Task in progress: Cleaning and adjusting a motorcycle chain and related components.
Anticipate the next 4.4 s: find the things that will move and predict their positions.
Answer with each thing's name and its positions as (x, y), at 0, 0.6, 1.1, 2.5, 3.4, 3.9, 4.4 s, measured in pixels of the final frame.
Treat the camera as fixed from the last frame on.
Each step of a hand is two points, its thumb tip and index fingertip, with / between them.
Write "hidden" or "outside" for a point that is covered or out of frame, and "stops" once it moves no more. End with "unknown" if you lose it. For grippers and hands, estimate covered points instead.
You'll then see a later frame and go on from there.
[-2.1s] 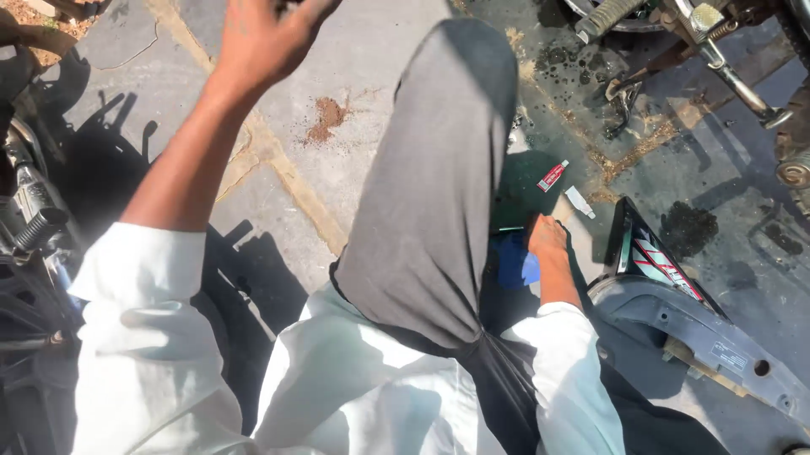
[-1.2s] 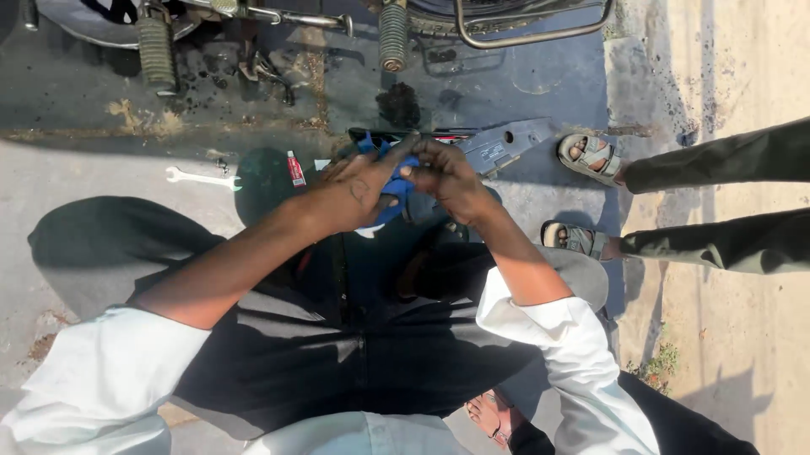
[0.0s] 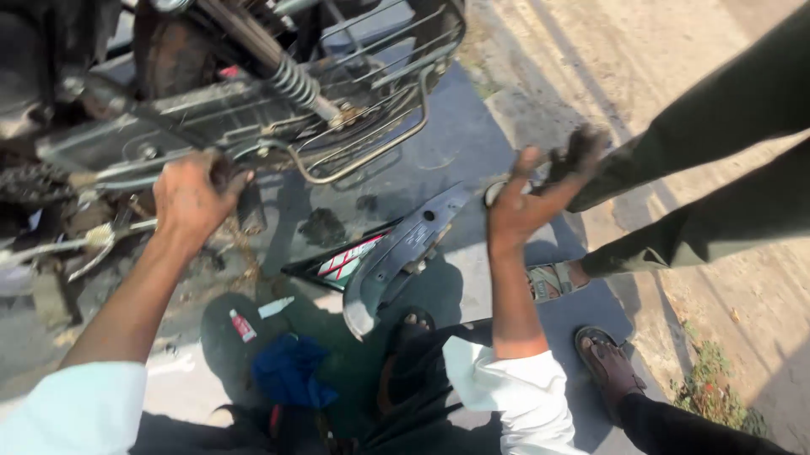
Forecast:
left hand: (247, 180)/(227, 170) (217, 142)/(193, 111) (210, 134)/(179, 103) (240, 192)/(239, 193) (251, 208)/(247, 215) (244, 200)/(239, 208) (241, 203)/(233, 208)
right hand: (512, 157)/(578, 141) (348, 239)/(352, 195) (351, 283)/(350, 237) (346, 310)/(353, 300) (299, 274)/(304, 265) (322, 261)/(324, 257) (410, 216)/(408, 215)

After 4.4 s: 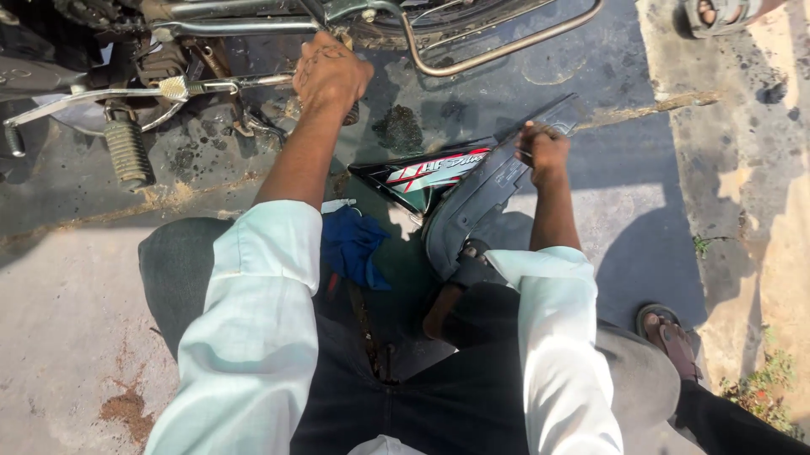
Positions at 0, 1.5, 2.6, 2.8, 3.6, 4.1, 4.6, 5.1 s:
blue T-handle socket wrench: hidden hidden (313, 185) (318, 161) (314, 154) (308, 154) (315, 135) (319, 147)
left hand: (362, 72)/(350, 76) (480, 188)/(469, 100) (326, 126)/(332, 132) (323, 111)/(327, 116) (333, 139)/(313, 103) (413, 230)/(390, 220) (414, 264)/(400, 206) (407, 283)/(384, 243)

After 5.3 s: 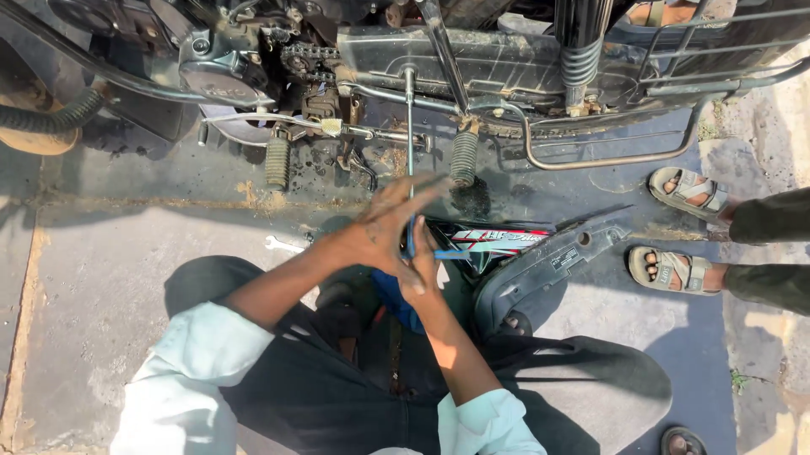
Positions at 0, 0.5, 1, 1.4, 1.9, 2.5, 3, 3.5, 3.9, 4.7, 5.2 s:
blue T-handle socket wrench: (410, 174) (419, 177) (414, 167) (416, 164) (420, 171) (425, 169) (422, 176) (421, 170) (423, 167) (425, 184) (415, 184)
left hand: (428, 287)/(452, 203) (414, 259)/(424, 214) (419, 254)/(422, 220) (428, 240)/(424, 214) (400, 249)/(436, 223) (437, 226)/(439, 206) (439, 221)/(443, 208) (439, 209)/(444, 200) (438, 194)/(442, 188) (408, 81)/(413, 88) (408, 75)/(413, 91)
right hand: (434, 230)/(409, 208) (507, 240)/(469, 218) (572, 258)/(566, 262) (490, 212)/(468, 219) (427, 252)/(432, 258) (451, 253)/(432, 251) (420, 267)/(433, 249) (411, 271)/(447, 242) (394, 282)/(432, 261) (420, 248)/(432, 231) (403, 251)/(421, 224)

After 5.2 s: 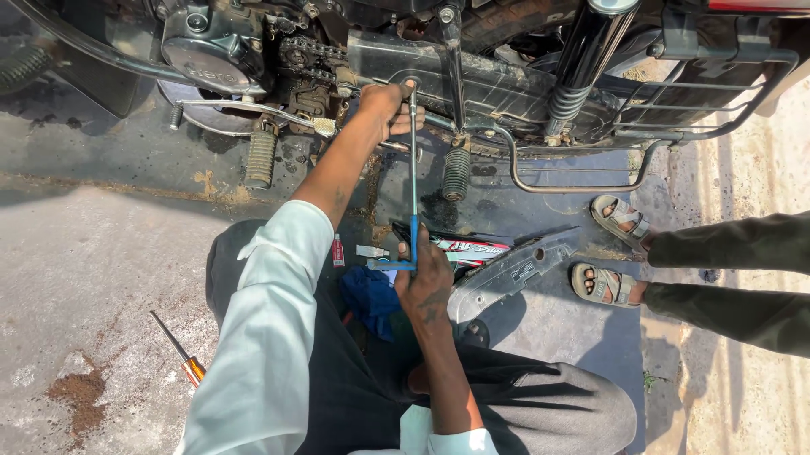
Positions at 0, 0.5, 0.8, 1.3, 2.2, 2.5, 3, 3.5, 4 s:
blue T-handle socket wrench: (414, 185) (424, 187) (425, 206) (453, 231) (443, 245) (444, 242) (440, 177) (427, 171) (443, 169)
left hand: (412, 79)/(413, 96) (414, 83)/(415, 94) (417, 82)/(418, 91) (411, 77)/(419, 96) (412, 77)/(406, 104) (405, 83)/(392, 90) (383, 89)/(385, 103) (363, 71)/(373, 107) (352, 70)/(355, 104)
right hand: (403, 248)/(424, 223) (416, 240)/(431, 225) (429, 262)/(436, 248) (471, 283)/(478, 267) (465, 284)/(466, 269) (466, 284)/(468, 268) (451, 231)/(458, 217) (418, 228)/(431, 217) (432, 233)/(446, 221)

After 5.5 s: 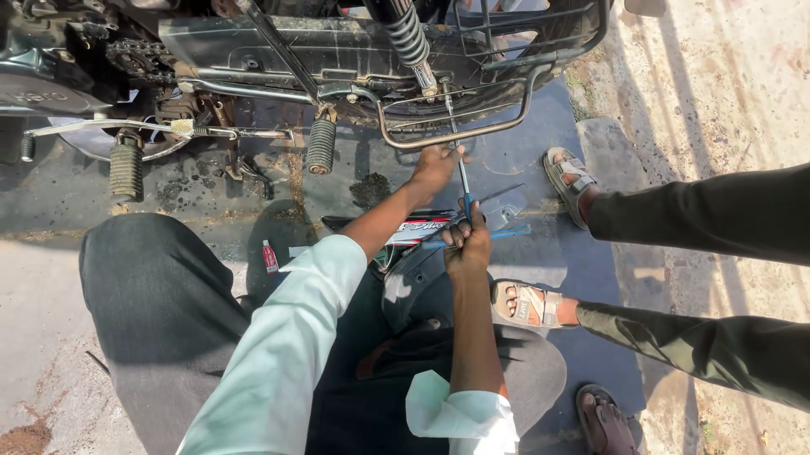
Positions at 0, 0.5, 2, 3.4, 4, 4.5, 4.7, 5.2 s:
blue T-handle socket wrench: (461, 171) (450, 168) (468, 156) (470, 145) (466, 158) stops
left hand: (464, 147)/(464, 147) (468, 177)/(451, 186) (449, 239)/(454, 223) (462, 233)/(459, 231) (459, 248)/(461, 233) (468, 249)/(462, 238) (473, 260)/(463, 237) (462, 248)/(464, 233)
right hand: (480, 203)/(463, 203) (467, 220)/(444, 215) (505, 197)/(508, 200) (539, 192)/(523, 201) (529, 199)/(513, 208) (518, 208)/(508, 214) (519, 204)/(508, 208) (506, 198)/(502, 203)

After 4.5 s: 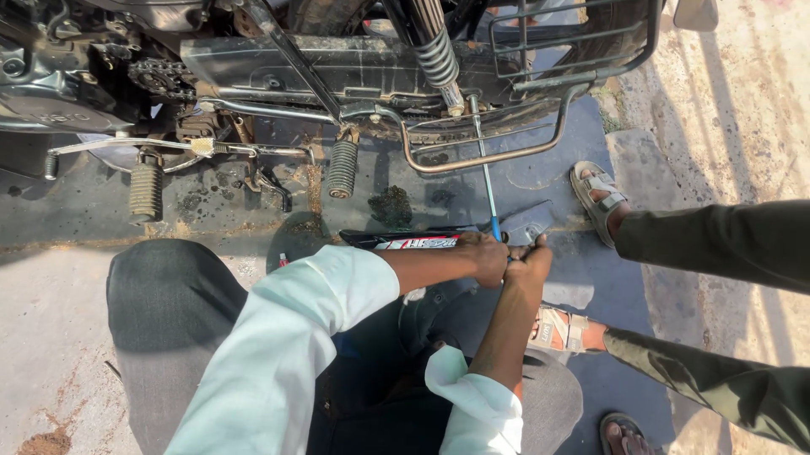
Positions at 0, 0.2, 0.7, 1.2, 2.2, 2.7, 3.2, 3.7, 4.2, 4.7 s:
blue T-handle socket wrench: (486, 177) (486, 179) (486, 178) (490, 169) (502, 175) (489, 174) (484, 172) (489, 177) stops
left hand: (485, 278)/(480, 265) (491, 290)/(482, 264) (479, 281)/(482, 264) (486, 269)/(484, 256) (512, 265)/(513, 232) (497, 235)/(502, 233) (502, 221)/(495, 231) (503, 221)/(500, 230) (506, 222)/(501, 233) (510, 218)/(508, 228)
right hand: (544, 234)/(533, 240) (545, 231)/(533, 235) (531, 224)/(526, 229) (521, 232)/(521, 235) (556, 218)/(549, 253) (465, 261)/(476, 252) (489, 251)/(496, 254) (492, 256)/(513, 252) (498, 257)/(468, 264) (518, 251)/(485, 256)

